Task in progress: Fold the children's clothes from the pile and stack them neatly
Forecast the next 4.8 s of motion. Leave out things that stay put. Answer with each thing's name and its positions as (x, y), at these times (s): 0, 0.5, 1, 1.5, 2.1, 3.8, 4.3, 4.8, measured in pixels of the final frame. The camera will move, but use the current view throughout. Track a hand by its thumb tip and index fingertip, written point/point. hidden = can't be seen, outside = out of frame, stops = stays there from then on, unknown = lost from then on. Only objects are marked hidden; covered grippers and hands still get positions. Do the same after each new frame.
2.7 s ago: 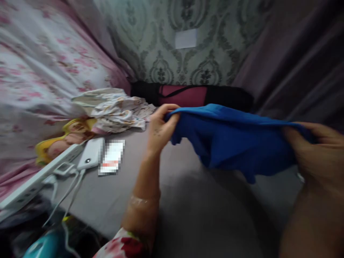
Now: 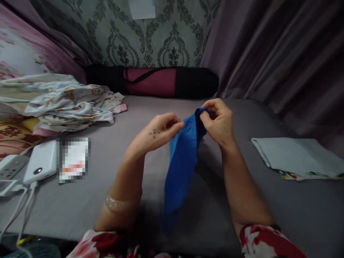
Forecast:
blue Pepsi T-shirt: (183, 161) (225, 132) (249, 131) (191, 155) (192, 157) (180, 81) (198, 85) (196, 81)
left hand: (185, 125)/(181, 129) (231, 190)/(224, 169) (195, 152)/(196, 154) (133, 137)/(135, 138) (168, 147)/(173, 142) outside unknown
right hand: (201, 111)/(201, 110) (279, 92)/(283, 89) (326, 90)/(330, 80) (215, 139)/(214, 140) (220, 158)/(213, 159) outside outside/(271, 9) (279, 10)/(268, 14)

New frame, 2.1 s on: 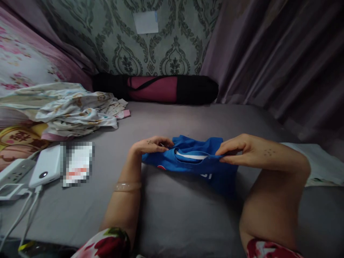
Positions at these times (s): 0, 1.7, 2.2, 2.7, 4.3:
blue Pepsi T-shirt: (193, 161) (182, 90) (198, 93) (197, 89) (215, 234)
left hand: (169, 152)/(175, 146) outside unknown
right hand: (220, 162)/(214, 164) (290, 15)/(277, 18) (274, 15)/(261, 29) (269, 30)/(259, 33) unknown

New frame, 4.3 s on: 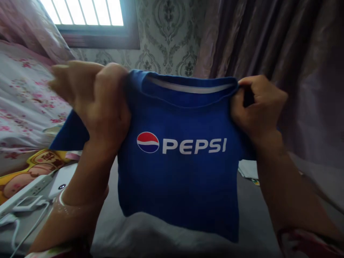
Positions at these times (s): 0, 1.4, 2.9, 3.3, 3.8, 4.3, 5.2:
blue Pepsi T-shirt: (177, 158) (175, 177) (175, 172) (174, 174) (176, 174) (175, 174) (175, 166)
left hand: (128, 97)/(136, 83) (160, 140)/(160, 141) (149, 141)/(147, 141) (146, 144)/(145, 145) (141, 140)/(140, 141) (161, 148)/(162, 144) (154, 190)/(146, 178)
right hand: (241, 88)/(227, 86) (188, 141)/(187, 142) (201, 143)/(200, 143) (203, 145)/(204, 146) (202, 144)/(203, 144) (185, 147)/(185, 143) (206, 195)/(203, 185)

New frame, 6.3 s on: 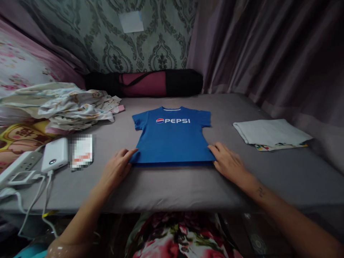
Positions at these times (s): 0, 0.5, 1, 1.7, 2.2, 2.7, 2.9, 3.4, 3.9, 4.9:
left hand: (128, 162)/(138, 150) (132, 165)/(141, 161) (161, 137)/(163, 132) (161, 134)/(159, 126) (146, 159)/(149, 147) (172, 139)/(172, 131) (171, 126)/(166, 120) (165, 114)/(160, 110) (163, 113)/(159, 109) (212, 118)/(207, 117)
right hand: (218, 158)/(208, 151) (220, 165)/(208, 165) (182, 139)/(179, 137) (186, 132)/(186, 124) (202, 165)/(194, 152) (179, 141)/(179, 133) (177, 129)/(181, 122) (179, 113)/(183, 109) (181, 111)/(184, 107) (204, 151)/(214, 157)

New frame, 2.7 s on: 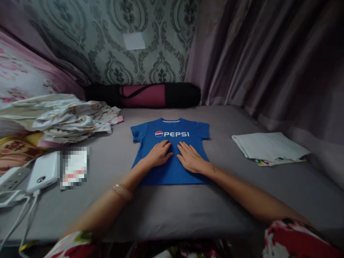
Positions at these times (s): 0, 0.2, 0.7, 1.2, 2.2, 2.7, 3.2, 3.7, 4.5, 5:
blue Pepsi T-shirt: (172, 150) (172, 150) (172, 150) (172, 150) (176, 150) (174, 148) (180, 152) (170, 152) (163, 151) (163, 151)
left hand: (171, 153)/(171, 144) (170, 139)/(165, 132) (164, 125)/(158, 121) (162, 125)/(158, 120) (211, 130)/(205, 129) (210, 128)/(208, 128) unknown
right hand: (178, 155)/(178, 146) (176, 141)/(179, 134) (177, 125)/(182, 120) (180, 123)/(182, 119) (204, 166)/(214, 173) (204, 168)/(208, 169) (204, 167)/(204, 168) (199, 178)/(191, 174) (191, 147)/(188, 140) (182, 129)/(185, 124)

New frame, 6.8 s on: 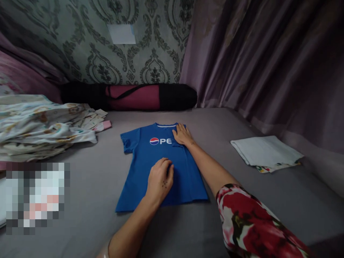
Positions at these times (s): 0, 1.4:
left hand: (172, 166)/(174, 164) (166, 164)/(167, 162)
right hand: (174, 130)/(177, 124) (179, 165)/(182, 153)

